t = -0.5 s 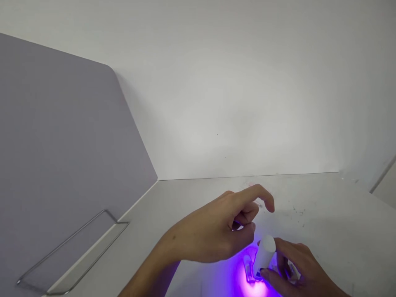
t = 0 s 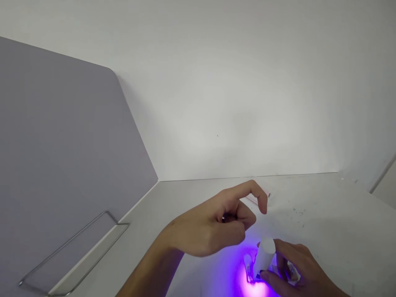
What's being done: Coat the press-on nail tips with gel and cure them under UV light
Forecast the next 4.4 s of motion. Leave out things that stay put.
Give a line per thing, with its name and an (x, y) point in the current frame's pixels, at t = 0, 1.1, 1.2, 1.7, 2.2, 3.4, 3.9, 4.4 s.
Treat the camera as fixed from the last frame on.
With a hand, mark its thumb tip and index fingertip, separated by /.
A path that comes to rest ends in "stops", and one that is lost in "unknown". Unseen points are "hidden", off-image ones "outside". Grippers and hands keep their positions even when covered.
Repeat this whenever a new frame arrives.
left hand: (234, 236)/(261, 218) (246, 207)/(259, 199) (248, 209)/(258, 198) (243, 197)/(247, 190) (241, 190)/(245, 190) (238, 183)/(235, 184) (233, 183)/(232, 180) (261, 262)/(279, 249)
right hand: (260, 271)/(267, 278) (262, 273)/(272, 282) (263, 273)/(272, 284) (264, 269)/(277, 282) (262, 270)/(276, 280) (261, 270)/(269, 278) (261, 270)/(274, 279) (261, 270)/(267, 274)

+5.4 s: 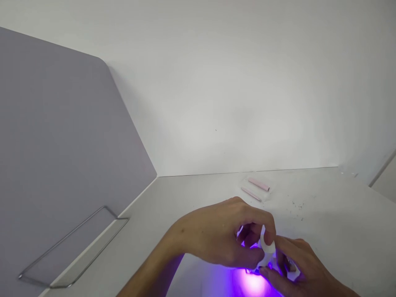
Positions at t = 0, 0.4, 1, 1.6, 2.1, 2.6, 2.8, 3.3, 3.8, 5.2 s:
left hand: (259, 261)/(267, 254) (258, 263)/(267, 256) (259, 263)/(270, 251) (258, 262)/(270, 251) (256, 262)/(274, 250) (259, 263)/(268, 250) (258, 262)/(266, 252) (258, 263)/(265, 252) (257, 265)/(280, 250) (262, 269)/(274, 253)
right hand: (258, 264)/(275, 275) (259, 265)/(273, 274) (265, 262)/(275, 272) (265, 262)/(271, 268) (263, 262)/(270, 268) (262, 262)/(269, 268) (260, 264)/(270, 268) (260, 262)/(267, 266) (260, 259)/(266, 264) (260, 260)/(264, 267)

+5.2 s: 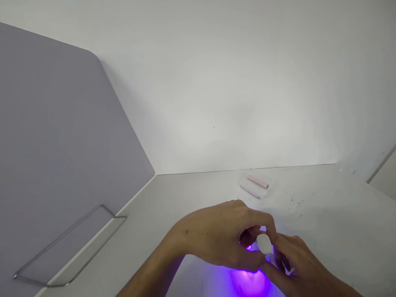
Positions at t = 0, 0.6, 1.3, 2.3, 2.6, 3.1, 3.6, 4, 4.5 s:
left hand: (260, 267)/(272, 252) (260, 269)/(274, 254) (259, 267)/(273, 254) (266, 270)/(280, 254) (265, 270)/(279, 254) (266, 269)/(271, 256) (276, 258)/(256, 243) (268, 263)/(259, 249) (268, 264)/(276, 251)
right hand: (258, 258)/(263, 265) (261, 263)/(255, 255) (261, 265)/(264, 266) (260, 262)/(269, 270) (260, 261)/(263, 265) (259, 260)/(267, 270) (260, 259)/(272, 272) (261, 260)/(268, 266) (267, 260)/(277, 270)

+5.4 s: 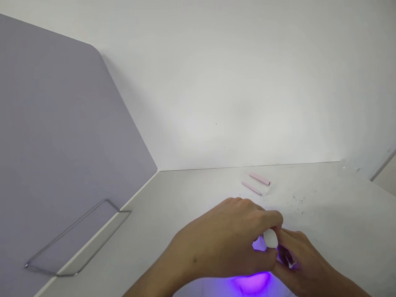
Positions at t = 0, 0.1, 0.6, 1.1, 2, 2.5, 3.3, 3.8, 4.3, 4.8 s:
left hand: (268, 253)/(268, 248) (266, 254)/(267, 248) (272, 260)/(268, 248) (270, 259)/(267, 247) (269, 256)/(265, 247) (267, 253)/(265, 245) (268, 250)/(267, 245) (268, 251)/(267, 246) stops
right hand: (267, 253)/(275, 263) (268, 254)/(278, 265) (265, 253)/(274, 264) (263, 251)/(267, 259) (267, 253)/(265, 255) (267, 254)/(269, 260) (265, 251)/(270, 260) (264, 254)/(269, 262) (264, 253)/(269, 262) (267, 254)/(272, 264)

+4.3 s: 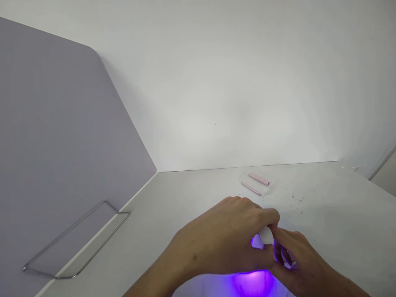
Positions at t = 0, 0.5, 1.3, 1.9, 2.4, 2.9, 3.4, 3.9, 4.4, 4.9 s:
small white handheld UV lamp: (263, 238) (263, 239) (263, 242) (264, 247) (264, 249) (264, 249) (264, 250) (265, 247) (266, 244) (263, 246)
left hand: (268, 251)/(266, 245) (265, 252)/(265, 246) (266, 254)/(265, 248) (268, 262)/(269, 255) (270, 268)/(271, 259) (269, 266)/(267, 256) (269, 267)/(269, 260) (269, 261)/(272, 256) (274, 257)/(275, 253) (267, 259)/(262, 252)
right hand: (263, 252)/(268, 261) (266, 254)/(271, 263) (269, 257)/(270, 264) (270, 257)/(273, 266) (271, 254)/(275, 265) (269, 254)/(274, 267) (271, 254)/(275, 266) (276, 257)/(280, 265) (273, 253)/(274, 261) (271, 256)/(276, 264)

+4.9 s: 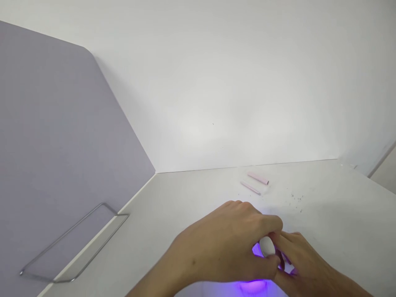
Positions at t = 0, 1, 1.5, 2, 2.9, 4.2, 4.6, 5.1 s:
small white handheld UV lamp: (264, 248) (264, 248) (264, 248) (265, 248) (264, 249) (264, 249) (264, 248) (270, 256)
left hand: (268, 262)/(263, 255) (266, 260)/(258, 254) (266, 261)/(259, 255) (267, 261)/(260, 255) (267, 261)/(262, 257) (267, 264)/(262, 256) (267, 262)/(260, 255) (261, 253)/(271, 264)
right hand: (272, 257)/(277, 266) (273, 257)/(274, 268) (271, 257)/(273, 269) (271, 258)/(269, 270) (272, 258)/(270, 267) (273, 260)/(274, 269) (268, 257)/(269, 269) (273, 257)/(260, 258)

